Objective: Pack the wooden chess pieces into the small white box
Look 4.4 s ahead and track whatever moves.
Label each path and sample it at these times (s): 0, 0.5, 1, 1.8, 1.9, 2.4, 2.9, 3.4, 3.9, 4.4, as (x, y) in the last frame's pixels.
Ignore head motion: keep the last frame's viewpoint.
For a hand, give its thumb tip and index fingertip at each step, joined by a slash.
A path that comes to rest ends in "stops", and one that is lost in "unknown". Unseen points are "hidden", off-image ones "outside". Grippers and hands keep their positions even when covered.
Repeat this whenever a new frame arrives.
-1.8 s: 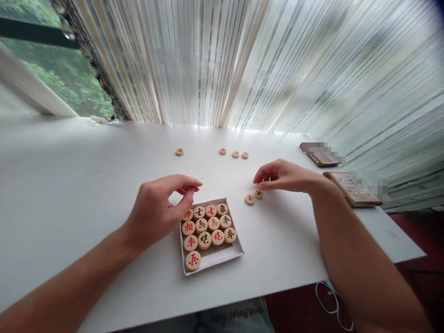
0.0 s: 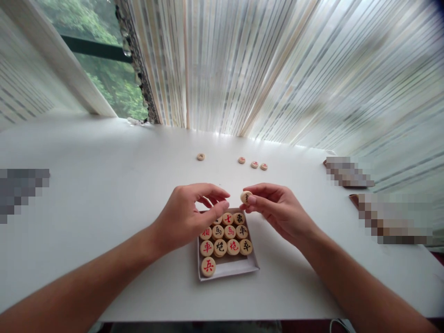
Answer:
round wooden chess piece with black character: (246, 197) (237, 207) (239, 210) (237, 204) (237, 203) (238, 206) (238, 210) (239, 208) (244, 212) (245, 212)
left hand: (228, 203)/(231, 201) (237, 208)/(239, 208) (238, 213)/(241, 212) (237, 210)/(241, 196) (237, 212)/(242, 197) (241, 216)/(245, 199) (236, 217)/(251, 206) (240, 219)/(247, 200) (238, 218)/(250, 207) (242, 224)/(253, 214)
right hand: (247, 198)/(244, 192) (238, 214)/(236, 204) (235, 218)/(238, 210) (240, 206)/(235, 197) (240, 206)/(235, 197) (235, 219)/(233, 201) (239, 209)/(237, 209) (237, 220)/(233, 200) (234, 222)/(239, 216) (238, 221)/(241, 221)

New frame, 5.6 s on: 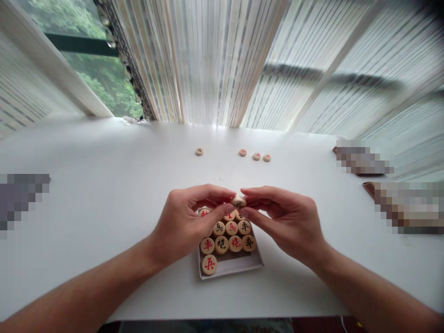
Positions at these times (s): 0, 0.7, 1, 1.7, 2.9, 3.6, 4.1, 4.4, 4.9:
round wooden chess piece with black character: (239, 202) (239, 202) (238, 203) (239, 207) (243, 216) (241, 208) (241, 212) (241, 209) (239, 214)
left hand: (235, 208)/(239, 198) (237, 212)/(241, 195) (239, 209)/(240, 198) (240, 220)/(244, 199) (245, 226)/(254, 211) (242, 219)/(245, 200) (243, 224)/(255, 207) (241, 218)/(244, 205) (233, 213)/(238, 214)
right hand: (239, 215)/(240, 193) (239, 215)/(237, 195) (238, 215)/(236, 197) (236, 215)/(233, 211) (234, 221)/(242, 223) (236, 228)/(238, 209) (236, 218)/(240, 220) (236, 219)/(234, 213) (237, 223)/(229, 211)

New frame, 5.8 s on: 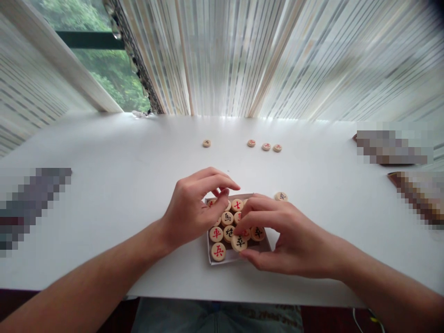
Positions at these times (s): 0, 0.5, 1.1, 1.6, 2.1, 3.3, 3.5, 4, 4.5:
round wooden chess piece with black character: (239, 241) (234, 250) (233, 251) stops
round wooden chess piece with black character: (280, 197) (280, 197) (280, 197) (280, 197) (280, 197) (265, 186) (257, 192) (246, 201) (246, 199)
left hand: (223, 192)/(238, 193) (225, 191)/(240, 195) (225, 192)/(240, 196) (226, 192)/(240, 196) (227, 192)/(240, 195) (222, 191)/(236, 193) (235, 198)/(244, 197) (244, 203)/(248, 202) (246, 201)/(252, 199)
right hand: (243, 251)/(239, 244) (239, 256)/(232, 253) (241, 258)/(237, 268) (242, 257)/(237, 263) (242, 259)/(237, 261) (262, 193)/(265, 189) (251, 205)/(256, 192) (244, 213)/(241, 202) (249, 209)/(244, 193)

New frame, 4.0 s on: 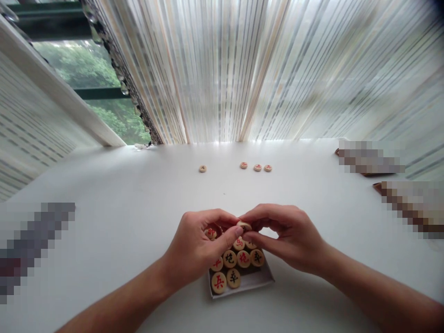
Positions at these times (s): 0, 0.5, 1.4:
left hand: (242, 229)/(246, 227) (243, 228)/(248, 225) (251, 233)/(248, 226)

